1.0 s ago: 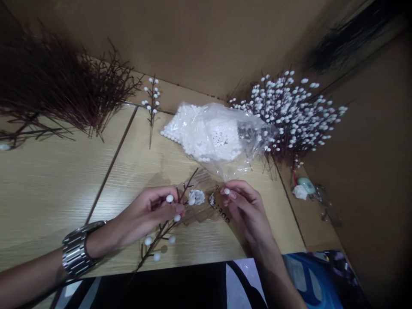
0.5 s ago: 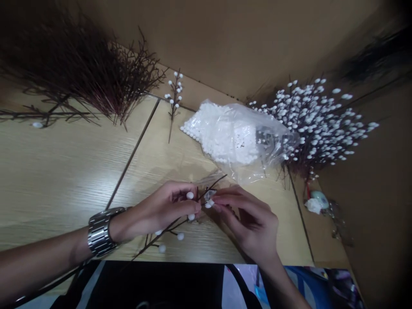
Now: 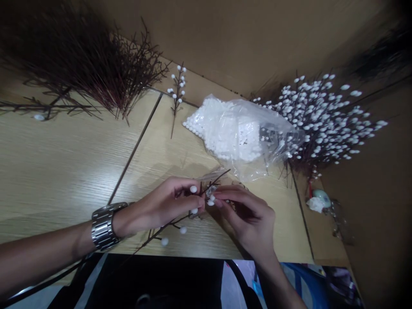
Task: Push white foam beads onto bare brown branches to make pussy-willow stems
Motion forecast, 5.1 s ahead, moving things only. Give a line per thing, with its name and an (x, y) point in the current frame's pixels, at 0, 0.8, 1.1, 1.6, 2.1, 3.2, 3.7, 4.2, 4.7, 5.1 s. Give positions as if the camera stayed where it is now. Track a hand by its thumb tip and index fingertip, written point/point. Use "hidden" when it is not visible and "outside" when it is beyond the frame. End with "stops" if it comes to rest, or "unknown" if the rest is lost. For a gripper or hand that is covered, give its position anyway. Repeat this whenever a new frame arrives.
brown branch with white beads: (180, 217) (184, 214) (185, 213) (185, 214) (186, 212) (197, 220) (201, 207) (192, 221) stops
white foam bead: (212, 197) (209, 197) (210, 196) (209, 199) (208, 199) (218, 212) (213, 205) stops
left hand: (207, 198)/(204, 210) (210, 200)/(204, 212) (209, 198)/(203, 209) (208, 197)/(203, 210) (209, 199)/(202, 211) (219, 216)/(200, 223) (215, 210)/(197, 215) (212, 204)/(198, 215) (209, 207)/(199, 217) (210, 207)/(199, 215)
right hand: (217, 203)/(214, 199) (212, 201)/(212, 196) (212, 199)/(213, 190) (210, 202)/(211, 196) (209, 202)/(211, 195) (235, 184)/(228, 182) (247, 137)/(242, 139) (251, 150)/(245, 148) (222, 189)/(214, 190) (228, 188)/(219, 189)

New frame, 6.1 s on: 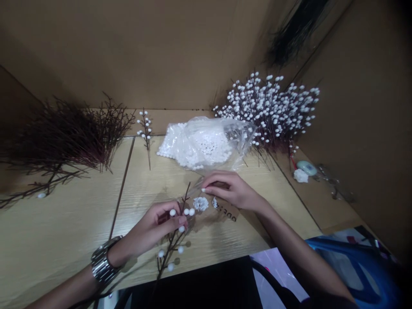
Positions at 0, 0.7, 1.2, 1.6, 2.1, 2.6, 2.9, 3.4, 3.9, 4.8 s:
brown branch with white beads: (174, 234) (172, 236) (174, 235) (174, 237) (177, 237) (180, 236) (169, 232) (162, 236) stops
white foam bead: (192, 212) (191, 214) (193, 214) (194, 215) (195, 215) (194, 217) (186, 213) (179, 212) stops
white foam bead: (203, 190) (198, 177) (201, 172) (190, 182) (189, 182) (183, 185) (193, 185) (181, 197) (180, 200) (178, 203)
left hand: (188, 216)/(182, 227) (188, 219)/(186, 229) (188, 219)/(186, 229) (189, 220)/(185, 230) (191, 222)/(189, 227) (186, 210)/(189, 210) (182, 205)/(183, 204) (176, 205)/(172, 209) (176, 206)/(172, 210) (178, 208)/(173, 213)
right hand: (207, 190)/(201, 190) (200, 180)/(199, 174) (203, 173)/(199, 168) (194, 184)/(186, 180) (194, 183)/(187, 181) (187, 185)/(181, 183) (197, 186)/(189, 183) (187, 200)/(178, 196) (186, 202)/(177, 199) (185, 205)/(174, 201)

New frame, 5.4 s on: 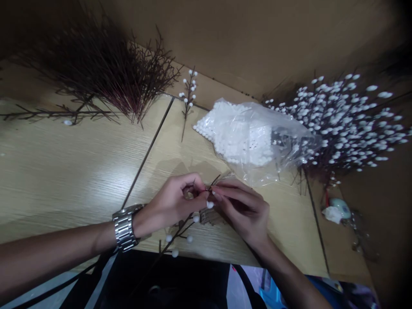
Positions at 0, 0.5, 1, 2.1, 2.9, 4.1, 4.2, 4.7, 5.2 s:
brown branch with white beads: (186, 221) (186, 220) (193, 216) (197, 228) (221, 236) (211, 222) (211, 222) (211, 222) (208, 219)
white foam bead: (211, 204) (211, 204) (214, 205) (218, 211) (230, 228) (221, 207) stops
white foam bead: (214, 193) (213, 192) (216, 191) (220, 196) (220, 207) (212, 183) (212, 183) (213, 184) (212, 181)
white foam bead: hidden hidden hidden hidden hidden (238, 198) (237, 198) (236, 196) (237, 184)
left hand: (211, 196)/(204, 200) (211, 195)/(207, 199) (213, 192)/(206, 200) (219, 199)/(210, 204) (215, 187)/(215, 197) (215, 197)/(210, 201) (216, 197)/(211, 201) (217, 199)/(212, 202) (215, 193)/(215, 196)
right hand: (216, 197)/(212, 190) (217, 196)/(211, 189) (283, 147)/(269, 142) (231, 181)/(227, 185) (239, 177)/(231, 181) (240, 198)/(233, 200) (239, 198)/(232, 200) (239, 197)/(232, 197) (239, 187)/(238, 180)

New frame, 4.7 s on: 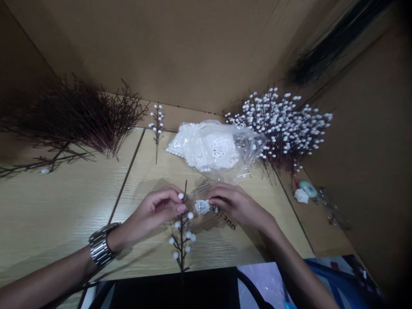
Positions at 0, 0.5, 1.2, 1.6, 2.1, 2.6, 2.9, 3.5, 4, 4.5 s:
brown branch with white beads: (182, 229) (178, 227) (177, 224) (177, 224) (176, 224) (177, 224) (177, 223) (211, 245) hidden (400, 134)
white foam bead: (181, 196) (179, 193) (179, 192) (179, 193) (180, 193) (180, 192) (179, 192) (171, 180) hidden hidden
white foam bead: (207, 202) (197, 190) (188, 193) (187, 194) (186, 196) (185, 197) (184, 195) (164, 171) hidden hidden
left hand: (186, 207)/(183, 211) (182, 202)/(184, 205) (182, 201)/(185, 205) stops
right hand: (210, 202)/(205, 204) (199, 192)/(198, 186) (191, 196)/(188, 191) (189, 195)/(186, 192) (190, 196)/(183, 192) (190, 198)/(182, 193) (188, 198)/(181, 192) (210, 271)/(200, 249) outside (394, 203)/(344, 201)

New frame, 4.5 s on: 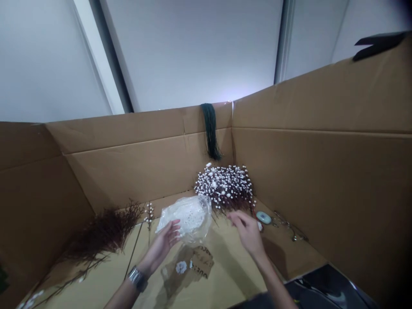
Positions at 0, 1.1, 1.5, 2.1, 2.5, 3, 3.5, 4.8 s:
left hand: (176, 220)/(181, 222) (175, 287)/(192, 274) (163, 292)/(180, 281) (187, 276)/(200, 298) (196, 265)/(202, 279) (198, 261)/(205, 261) (191, 244)/(196, 251) (189, 229)/(193, 228)
right hand: (231, 213)/(227, 220) (172, 280)/(170, 261) (163, 284)/(158, 274) (186, 292)/(182, 272) (190, 277)/(186, 255) (195, 267)/(193, 245) (190, 249)/(189, 233) (188, 229)/(187, 222)

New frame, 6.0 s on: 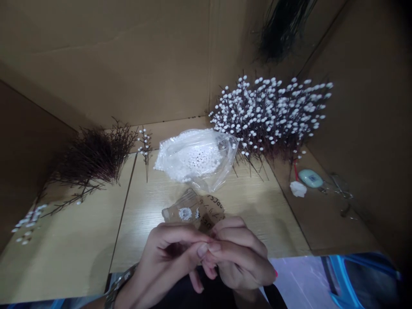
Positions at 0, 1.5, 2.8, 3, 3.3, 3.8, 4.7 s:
left hand: (211, 245)/(222, 259) (211, 256)/(225, 264) (206, 260)/(211, 274) (208, 258)/(209, 272) (208, 257)/(211, 275) (212, 262)/(219, 280) (207, 252)/(220, 264)
right hand: (211, 252)/(211, 247) (216, 261)/(212, 258) (184, 268)/(181, 270) (183, 264)/(180, 264) (206, 269)/(202, 261) (214, 275)/(208, 264) (213, 266)/(206, 258)

